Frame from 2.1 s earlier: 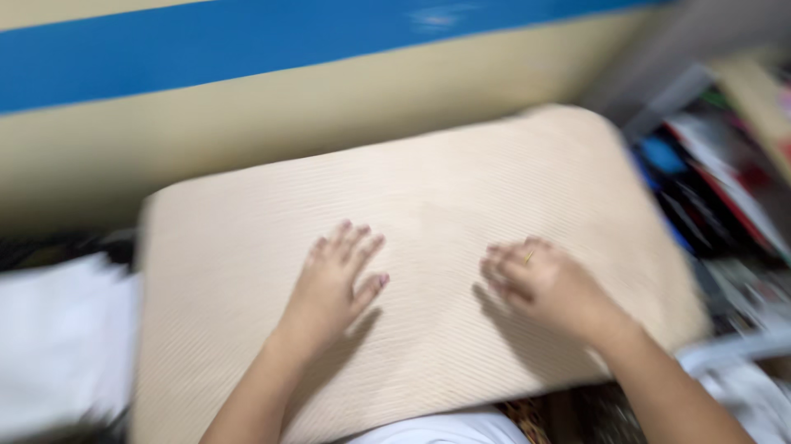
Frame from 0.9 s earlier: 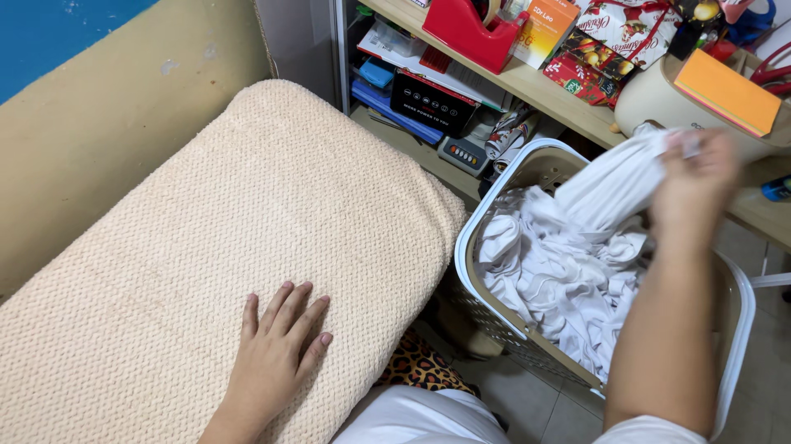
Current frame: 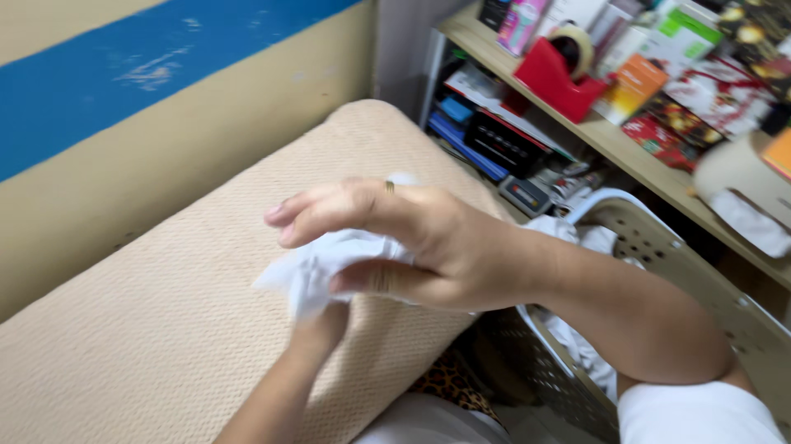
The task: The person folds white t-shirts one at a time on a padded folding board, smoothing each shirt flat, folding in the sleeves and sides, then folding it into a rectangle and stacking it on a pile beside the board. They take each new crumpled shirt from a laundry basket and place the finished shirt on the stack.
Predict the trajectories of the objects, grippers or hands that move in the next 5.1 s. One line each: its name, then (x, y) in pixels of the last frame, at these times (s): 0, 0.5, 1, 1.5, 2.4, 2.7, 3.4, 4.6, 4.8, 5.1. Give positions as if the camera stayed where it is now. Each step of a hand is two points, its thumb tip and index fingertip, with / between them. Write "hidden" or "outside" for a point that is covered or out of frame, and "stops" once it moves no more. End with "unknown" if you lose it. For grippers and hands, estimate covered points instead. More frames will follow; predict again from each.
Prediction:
white t-shirt: (340, 259) (212, 293) (208, 267) (204, 297) (198, 284) (180, 296) (180, 297) (249, 247) (213, 283) (194, 295)
left hand: (374, 265)/(370, 233) outside (274, 299)/(251, 256) (177, 257)/(180, 254) (165, 278)/(148, 257) (140, 282)/(128, 258) (117, 292)/(166, 258) (116, 317)/(68, 267) (134, 299)/(121, 259) (142, 307)/(120, 271)
right hand: (343, 287)/(315, 249) (346, 289)/(344, 262) (266, 193)/(262, 193) (218, 253)/(215, 210) (239, 209)/(217, 188) (220, 265)/(189, 230) (184, 247)/(180, 222) unknown

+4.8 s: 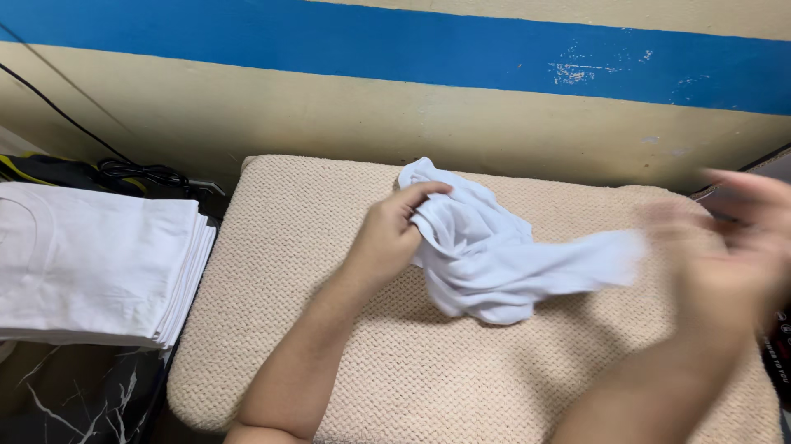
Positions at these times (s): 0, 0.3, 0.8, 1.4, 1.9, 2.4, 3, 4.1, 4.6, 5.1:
white t-shirt: (484, 253) (453, 244) (478, 236) (468, 243) (507, 226) (462, 236) (471, 233) (509, 190) (487, 202) (472, 264)
left hand: (428, 217)/(448, 186) (421, 224)/(434, 191) (439, 240)/(441, 204) (442, 235)/(476, 214) (443, 227)/(450, 207) (435, 203)/(439, 180) (436, 219)/(448, 191) (340, 144)/(355, 132) (312, 185)/(304, 121) (325, 235)/(323, 226)
right hand: (593, 216)/(647, 172) (462, 235)/(469, 210) (500, 205)/(507, 178) (481, 206)/(477, 180) (577, 205)/(599, 196) (487, 217)/(493, 200) (500, 200)/(493, 187) (745, 191)/(719, 182) (788, 204)/(756, 158) (654, 282)/(641, 278)

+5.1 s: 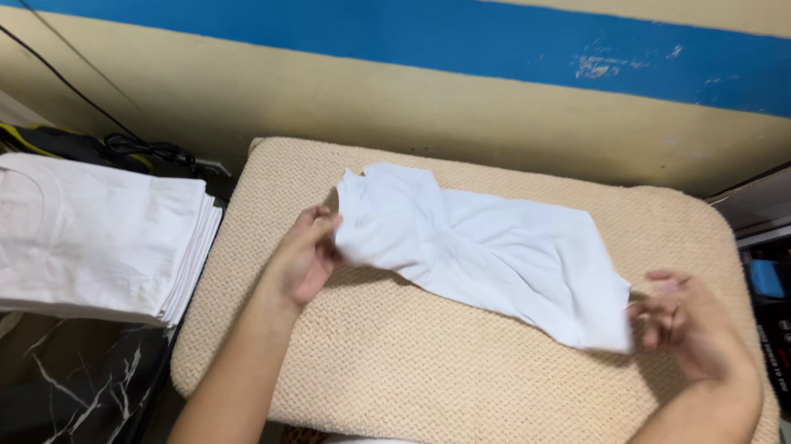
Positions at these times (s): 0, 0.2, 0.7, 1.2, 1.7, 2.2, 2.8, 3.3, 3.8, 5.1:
white t-shirt: (482, 253) (471, 248) (473, 254) (471, 258) (469, 256) (525, 207) (511, 116) (468, 251) (460, 259) (456, 257)
left hand: (334, 216)/(332, 207) (328, 252)/(318, 234) (363, 225)/(347, 225) (329, 231)/(352, 222) (314, 268)/(312, 248) (233, 28)/outside (233, 64)/(223, 59) (305, 374)/(328, 365) (318, 348)/(322, 331) (341, 145)/(328, 149)
right hand: (670, 281)/(655, 277) (621, 307)/(632, 303) (605, 298)/(628, 301) (601, 293)/(615, 294) (660, 289)/(659, 297) outside outside (628, 363)/(631, 354) (630, 370)/(641, 366) (606, 197)/(611, 200)

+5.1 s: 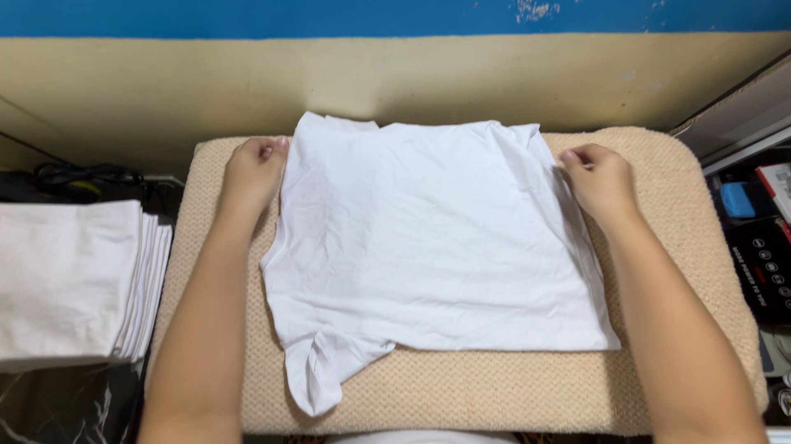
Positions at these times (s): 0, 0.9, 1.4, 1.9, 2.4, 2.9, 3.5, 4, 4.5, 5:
left hand: (286, 145)/(275, 151) (292, 105)/(284, 110) (301, 130)/(274, 115) (283, 156)/(260, 150) (301, 231)/(256, 196) (273, 293)/(266, 273) (394, 259)/(402, 235) (332, 254)/(308, 221) (439, 222)/(426, 182) (335, 163)/(310, 139)
right hand: (566, 155)/(571, 157) (565, 104)/(576, 100) (552, 136)/(581, 112) (554, 178)/(577, 164) (557, 217)/(589, 199) (588, 283)/(613, 255) (410, 289)/(418, 250) (528, 270)/(577, 231) (437, 227)/(446, 187) (524, 168)/(542, 138)

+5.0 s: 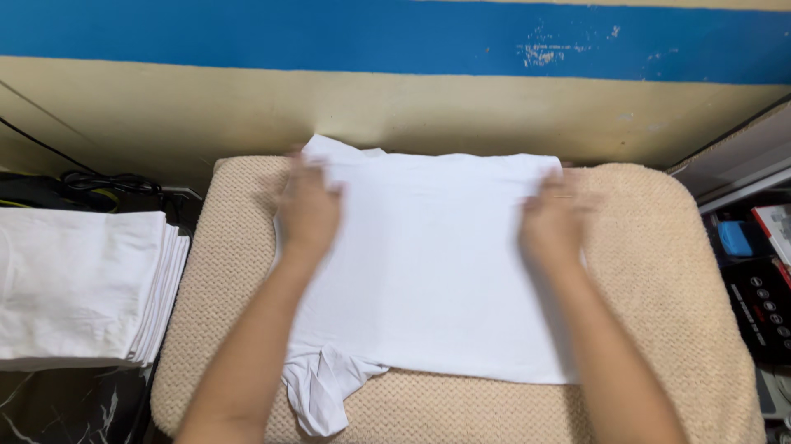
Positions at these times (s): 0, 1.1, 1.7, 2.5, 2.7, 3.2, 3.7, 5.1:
white t-shirt: (426, 265) (429, 266) (425, 292) (417, 298) (417, 304) (422, 303) (421, 303) (427, 291)
left hand: (345, 188)/(322, 164) (313, 148)/(304, 148) (280, 253)/(286, 228) (298, 281)/(289, 252) (294, 289)/(301, 264) (290, 315)/(297, 295) (292, 285)/(289, 252) (300, 204)/(289, 202)
right hand: (528, 200)/(546, 172) (551, 174)/(558, 162) (569, 259)/(558, 236) (445, 270)/(437, 255) (351, 292)/(347, 253) (350, 309)/(353, 294) (352, 277)/(357, 259) (570, 215)/(583, 216)

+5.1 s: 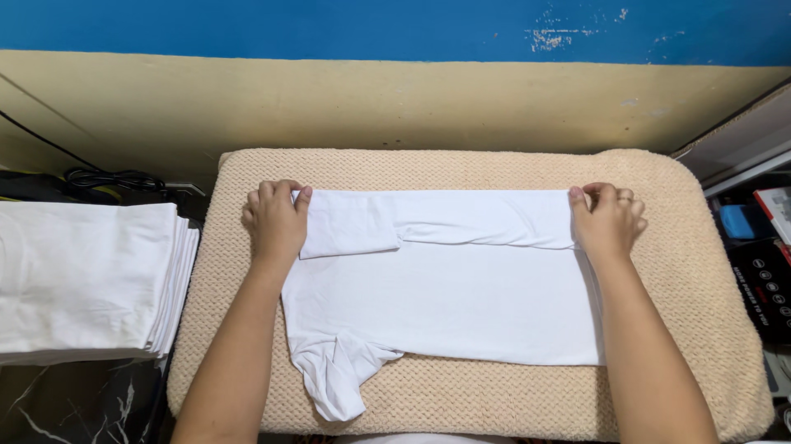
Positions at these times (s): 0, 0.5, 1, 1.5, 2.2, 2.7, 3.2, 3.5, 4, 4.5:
white t-shirt: (439, 274) (444, 278) (450, 282) (450, 249) (447, 249) (444, 247) (444, 247) (444, 249) (436, 252) (442, 249)
left hand: (309, 192)/(297, 191) (290, 230)/(286, 218) (314, 389)/(326, 370) (323, 262)/(307, 234) (330, 277)/(323, 258) (390, 336)/(373, 276) (367, 324)/(333, 271) (369, 327)/(344, 274) stops
right hand: (576, 195)/(589, 196) (583, 227)/(597, 216) (625, 373)/(622, 358) (598, 261)/(609, 243) (571, 260)/(583, 248) (451, 314)/(474, 259) (482, 233)/(488, 221) (343, 197)/(354, 190) (342, 204)/(350, 191) (343, 201)/(349, 179)

